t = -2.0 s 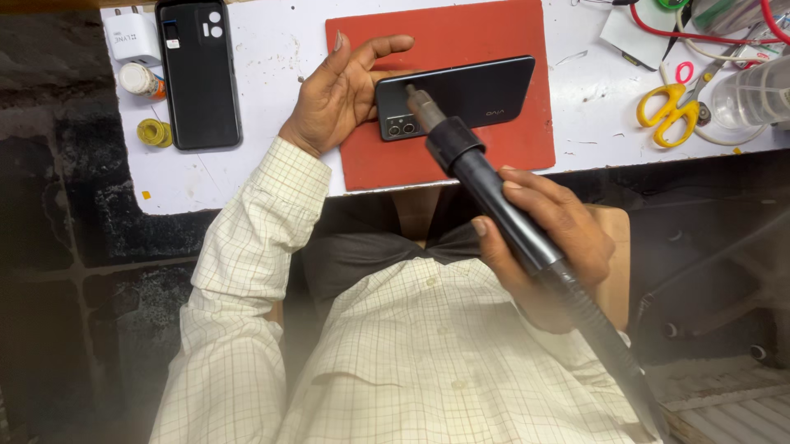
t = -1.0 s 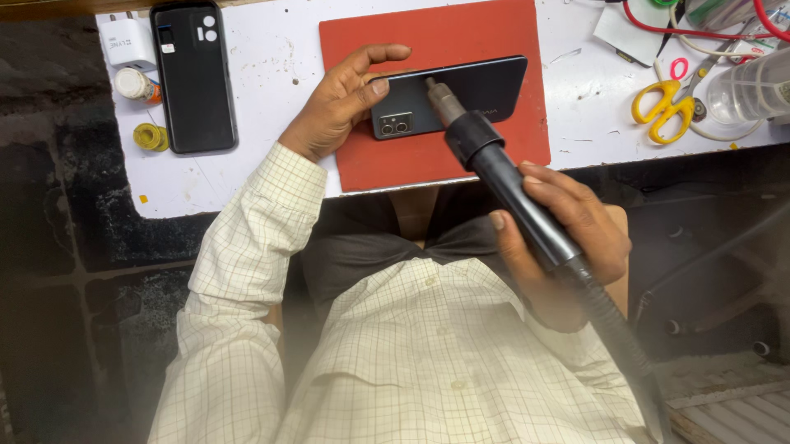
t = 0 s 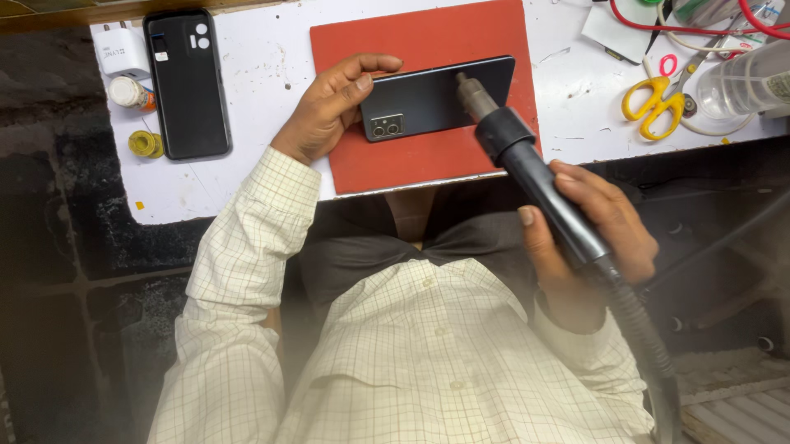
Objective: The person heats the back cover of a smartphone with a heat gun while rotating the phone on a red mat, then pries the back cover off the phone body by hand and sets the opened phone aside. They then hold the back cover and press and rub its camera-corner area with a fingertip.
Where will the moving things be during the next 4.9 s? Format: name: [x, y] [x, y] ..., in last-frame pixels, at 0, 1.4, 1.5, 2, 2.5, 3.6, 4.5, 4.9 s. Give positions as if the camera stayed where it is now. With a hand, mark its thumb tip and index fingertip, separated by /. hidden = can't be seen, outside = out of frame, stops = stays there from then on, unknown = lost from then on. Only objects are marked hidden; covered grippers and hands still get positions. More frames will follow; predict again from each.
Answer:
black heat gun with hose: [536, 178] [535, 175] [509, 178] [455, 190] [521, 175] [565, 203] [568, 206] [533, 211]
left hand: [370, 79]/[393, 66] [365, 78]/[390, 63] [364, 77]/[391, 63] [345, 59]/[389, 53] [376, 91]/[388, 53] [365, 80]/[385, 53] [354, 69]/[384, 53] [356, 69]/[384, 53]
right hand: [526, 199]/[560, 177] [527, 200]/[561, 175] [498, 205]/[529, 180] [446, 213]/[473, 179] [511, 202]/[544, 177] [558, 218]/[586, 204] [558, 219]/[587, 203] [525, 236]/[553, 212]

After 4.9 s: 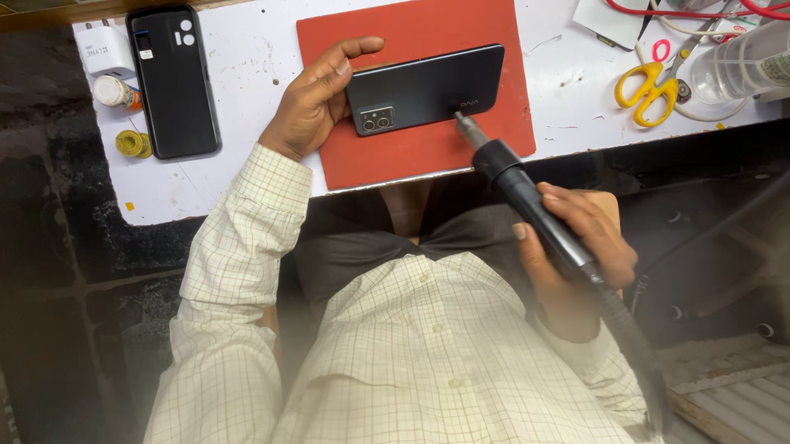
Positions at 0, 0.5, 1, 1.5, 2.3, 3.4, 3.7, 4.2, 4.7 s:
black heat gun with hose: [528, 202] [501, 209] [483, 211] [482, 212] [471, 213] [438, 198] [440, 201] [447, 190] [465, 183]
left hand: [346, 63]/[375, 46] [349, 64]/[377, 45] [347, 60]/[379, 44] [347, 60]/[380, 45] [332, 50]/[381, 42] [318, 43]/[382, 39] [311, 42]/[380, 35] stops
right hand: [520, 228]/[548, 203] [495, 231]/[519, 204] [476, 238]/[498, 209] [473, 234]/[494, 207] [462, 233]/[483, 205] [434, 225]/[455, 191] [434, 223]/[455, 191] [438, 215]/[463, 183] [458, 214]/[484, 181]

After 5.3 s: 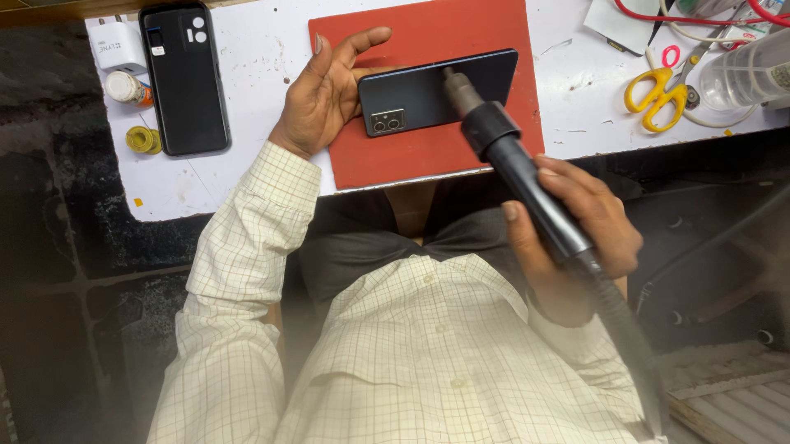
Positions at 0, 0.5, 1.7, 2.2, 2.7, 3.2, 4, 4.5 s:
black heat gun with hose: [522, 171] [455, 184] [465, 186] [481, 180] [458, 182] [522, 174] [547, 170] [519, 183]
left hand: [321, 43]/[384, 33] [321, 42]/[385, 33] [357, 60]/[396, 55] [342, 52]/[388, 46] [333, 46]/[383, 29] [379, 90]/[387, 40] [377, 92]/[394, 58] [383, 109]/[396, 64]
right hand: [507, 199]/[543, 174] [448, 214]/[472, 179] [458, 214]/[483, 181] [470, 209]/[501, 180] [452, 208]/[478, 176] [512, 200]/[545, 177] [538, 193]/[573, 173] [509, 215]/[543, 193]

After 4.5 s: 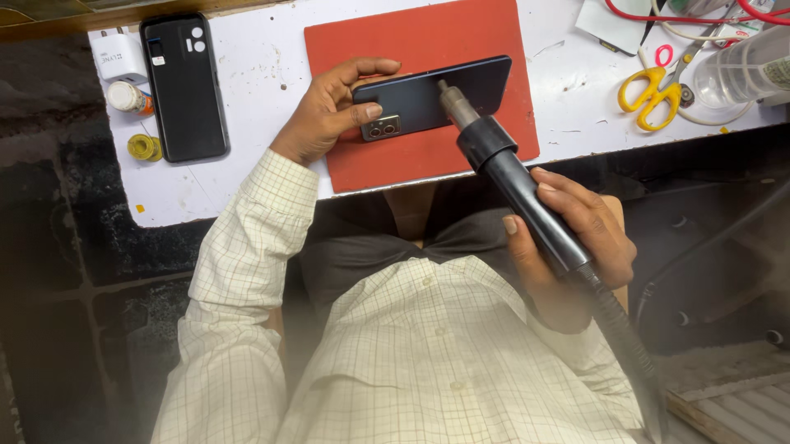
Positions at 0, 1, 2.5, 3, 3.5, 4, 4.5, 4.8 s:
black heat gun with hose: [518, 184] [549, 172] [576, 180] [564, 200] [510, 210] [501, 214] [465, 220] [463, 220]
left hand: [381, 114]/[393, 69] [381, 112]/[392, 68] [375, 100]/[392, 68] [370, 92]/[391, 67] [368, 87]/[392, 65] [363, 80]/[391, 65] [345, 49]/[395, 60] [338, 38]/[397, 45]
right hand: [509, 216]/[543, 194] [538, 192]/[573, 176] [566, 199]/[602, 180] [555, 214]/[582, 199] [502, 231]/[528, 205] [493, 236]/[516, 210] [458, 241]/[477, 214] [457, 241]/[475, 214]

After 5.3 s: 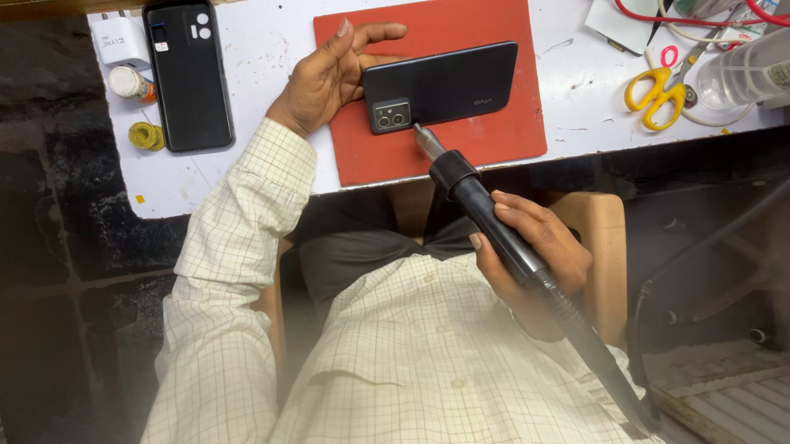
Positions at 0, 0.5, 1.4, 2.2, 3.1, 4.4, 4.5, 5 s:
black heat gun with hose: [485, 211] [447, 209] [449, 203] [452, 190] [473, 178] [506, 185] [498, 185] [543, 169]
left hand: [344, 29]/[400, 29] [338, 20]/[403, 27] [337, 21]/[402, 24] [318, 18]/[402, 22] [311, 20]/[399, 21] [394, 87]/[408, 61] [392, 85]/[407, 59] [382, 76]/[404, 60]
right hand: [476, 233]/[498, 206] [441, 231]/[459, 201] [442, 225]/[462, 195] [447, 213]/[469, 181] [465, 205]/[493, 172] [500, 216]/[532, 189] [493, 214]/[525, 188] [535, 197]/[571, 176]

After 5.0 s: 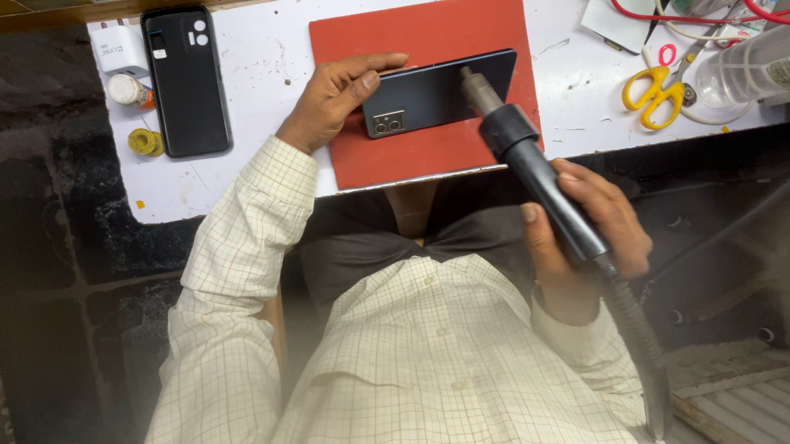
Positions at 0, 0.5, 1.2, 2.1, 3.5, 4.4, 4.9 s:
black heat gun with hose: [537, 173] [530, 174] [533, 174] [551, 172] [565, 194] [574, 197] [575, 181]
left hand: [378, 80]/[400, 63] [372, 72]/[400, 64] [361, 62]/[398, 56] stops
right hand: [530, 200]/[565, 179] [524, 205]/[556, 180] [525, 200]/[557, 178] [540, 195]/[578, 174] [557, 211]/[589, 194] [564, 208]/[593, 194] [568, 203]/[601, 185]

